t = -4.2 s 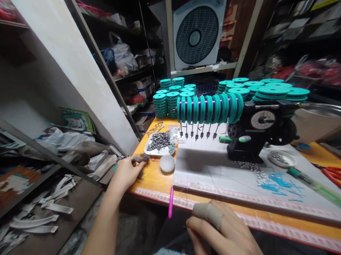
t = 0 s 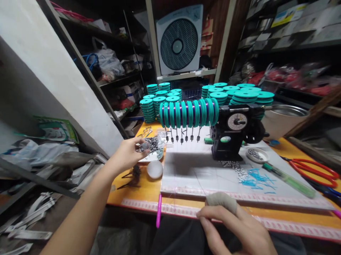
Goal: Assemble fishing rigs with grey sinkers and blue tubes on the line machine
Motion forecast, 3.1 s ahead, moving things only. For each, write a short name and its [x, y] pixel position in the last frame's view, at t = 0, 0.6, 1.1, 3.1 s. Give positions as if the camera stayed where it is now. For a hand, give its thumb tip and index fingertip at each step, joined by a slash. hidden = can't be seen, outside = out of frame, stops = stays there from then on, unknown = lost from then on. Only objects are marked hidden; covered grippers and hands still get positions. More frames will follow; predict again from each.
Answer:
bunch of grey rubber stoppers on wires: [143, 147] [154, 216] [156, 218] [129, 193]
bunch of dark stoppers on wires: [135, 175] [135, 175] [135, 175] [144, 185]
thin fishing line: hidden [190, 231] [191, 233] [180, 225]
left hand: [153, 152]/[149, 152] [177, 222]/[177, 219] [182, 228]/[182, 224] [140, 186]/[138, 187]

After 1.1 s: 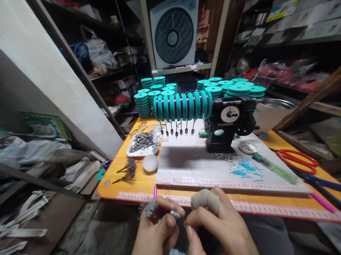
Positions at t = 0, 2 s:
bunch of grey rubber stoppers on wires: [150, 208] [123, 187]
bunch of dark stoppers on wires: [129, 170] [138, 178]
thin fishing line: [183, 220] [173, 214]
left hand: [175, 215]/[175, 213] [134, 180]/[132, 181]
right hand: [196, 218]/[190, 231] [188, 214]/[180, 220]

